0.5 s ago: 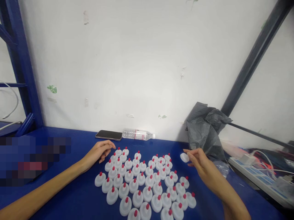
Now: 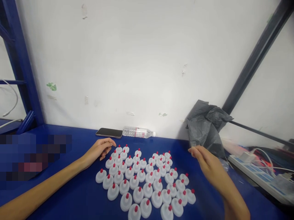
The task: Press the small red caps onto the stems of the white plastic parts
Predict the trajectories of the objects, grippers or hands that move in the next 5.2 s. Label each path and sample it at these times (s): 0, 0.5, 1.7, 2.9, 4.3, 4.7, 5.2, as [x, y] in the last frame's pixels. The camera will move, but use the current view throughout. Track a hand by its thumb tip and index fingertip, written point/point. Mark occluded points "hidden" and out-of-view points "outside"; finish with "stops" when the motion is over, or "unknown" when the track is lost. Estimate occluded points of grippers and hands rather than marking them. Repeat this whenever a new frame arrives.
white plastic part: [194, 160] [206, 166] hidden [125, 190] [118, 198] stops
white plastic part: hidden hidden hidden hidden [121, 174] [124, 172] [130, 170]
left hand: [114, 144]/[115, 146] [113, 142]/[115, 145] [108, 152]/[119, 150] [122, 183]/[120, 189] [102, 147]/[97, 155] [112, 153]/[106, 160] [121, 173]/[119, 171]
right hand: [194, 149]/[190, 155] [200, 148]/[200, 161] [99, 216]/outside [126, 164]/[118, 172] [123, 181]/[117, 172] [123, 181]/[119, 168] [128, 175]/[128, 166]

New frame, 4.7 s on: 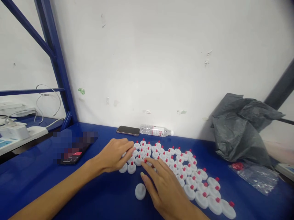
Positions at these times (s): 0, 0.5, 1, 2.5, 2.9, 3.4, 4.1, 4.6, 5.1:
white plastic part: [145, 167] [151, 167] [156, 163] [145, 175] stops
white plastic part: hidden hidden hidden [154, 166] [150, 165] [146, 164] [154, 168] stops
left hand: [133, 149]/[128, 155] [143, 169]/[141, 167] [131, 146]/[125, 157] [125, 138]/[125, 141] [144, 171]/[144, 167] [144, 159]/[136, 168] [116, 143]/[114, 147] [112, 148]/[115, 152] [117, 143]/[115, 148]
right hand: [145, 176]/[140, 163] [150, 171]/[149, 162] [158, 165]/[152, 149] [152, 169]/[147, 164] [153, 172]/[149, 171] [149, 171]/[146, 172] [151, 170]/[151, 168] [152, 167]/[151, 166] [155, 164]/[151, 162]

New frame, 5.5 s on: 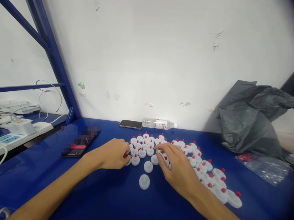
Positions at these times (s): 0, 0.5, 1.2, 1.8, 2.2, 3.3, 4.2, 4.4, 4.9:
white plastic part: [127, 159] [153, 160] [166, 152] [158, 177] [155, 181] stops
white plastic part: [136, 160] [136, 160] [136, 160] [136, 160] [136, 160] [151, 163] [164, 164] [161, 171] [160, 174]
left hand: [129, 156]/[120, 160] [146, 158]/[140, 165] [122, 130]/[117, 137] [111, 146]/[112, 144] [119, 140]/[114, 143] [147, 156]/[137, 166] [119, 138]/[123, 139] [118, 139]/[122, 140] [119, 140]/[120, 143]
right hand: [160, 154]/[155, 151] [149, 166]/[147, 154] [163, 153]/[162, 148] [153, 177]/[155, 179] [150, 182]/[154, 180] [150, 166]/[149, 159] [160, 167]/[160, 167] [163, 170]/[162, 172] [160, 164]/[162, 170]

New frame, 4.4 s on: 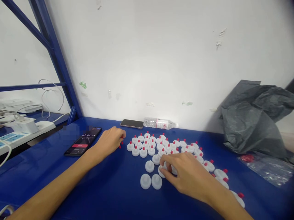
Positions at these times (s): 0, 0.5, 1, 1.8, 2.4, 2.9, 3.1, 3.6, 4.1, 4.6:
white plastic part: [130, 147] [130, 147] [131, 145] [160, 158] [161, 161] [171, 147] [171, 150] [167, 156] [169, 164] [172, 190]
left hand: [119, 138]/[123, 140] [120, 140]/[122, 143] [135, 140]/[132, 142] [149, 163]/[156, 158] [147, 158]/[149, 159] [129, 124]/[126, 135] [124, 127]/[121, 132] [118, 142]/[119, 144] [134, 144]/[133, 145] [138, 145]/[136, 148]
right hand: [164, 169]/[164, 172] [161, 164]/[163, 170] [161, 161]/[169, 173] [157, 163]/[155, 150] [155, 165]/[156, 154] [171, 148]/[171, 141] [170, 150]/[169, 144] [163, 155]/[162, 156] [165, 160]/[164, 165] [173, 177]/[179, 185]

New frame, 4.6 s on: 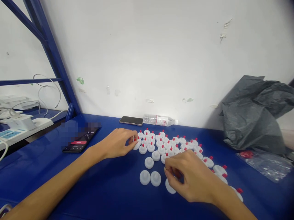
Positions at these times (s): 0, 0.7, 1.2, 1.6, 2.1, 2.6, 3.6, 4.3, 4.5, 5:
white plastic part: [137, 144] [144, 144] [156, 157] [163, 150] [166, 152] [157, 157] [155, 164] stops
white plastic part: hidden hidden hidden [138, 142] [138, 142] [138, 141] [157, 148] [171, 147] [163, 150] [156, 154]
left hand: [137, 142]/[135, 144] [144, 146]/[142, 149] [151, 157]/[147, 161] [127, 124]/[122, 130] [127, 138]/[129, 140] [140, 142]/[142, 140] [147, 150]/[155, 148] [133, 128]/[129, 140] [129, 135]/[127, 140] [146, 148]/[147, 148]
right hand: [172, 173]/[179, 181] [159, 161]/[155, 144] [156, 163]/[153, 151] [165, 152]/[158, 142] [165, 153]/[161, 150] [158, 158]/[155, 157] [157, 160]/[156, 135] [169, 152]/[166, 142] [164, 154]/[162, 143] [158, 158]/[155, 147]

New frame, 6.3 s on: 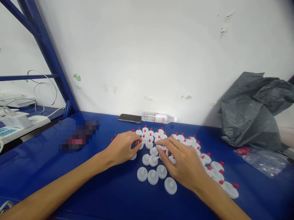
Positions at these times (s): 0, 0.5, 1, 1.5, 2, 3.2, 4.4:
white plastic part: [140, 145] [157, 151] [151, 150] [176, 119] [137, 140] hidden hidden
white plastic part: hidden hidden hidden [123, 136] [123, 136] [127, 135] [134, 140]
left hand: [141, 143]/[142, 145] [150, 151]/[153, 147] [148, 146]/[140, 155] [117, 86]/[120, 93] [124, 124]/[125, 121] [132, 134]/[133, 133] [136, 138]/[135, 142]
right hand: [160, 149]/[156, 145] [154, 156]/[153, 143] [152, 155]/[151, 143] [174, 120]/[178, 111] [137, 138]/[138, 139] [143, 140]/[140, 146] [136, 143]/[135, 136]

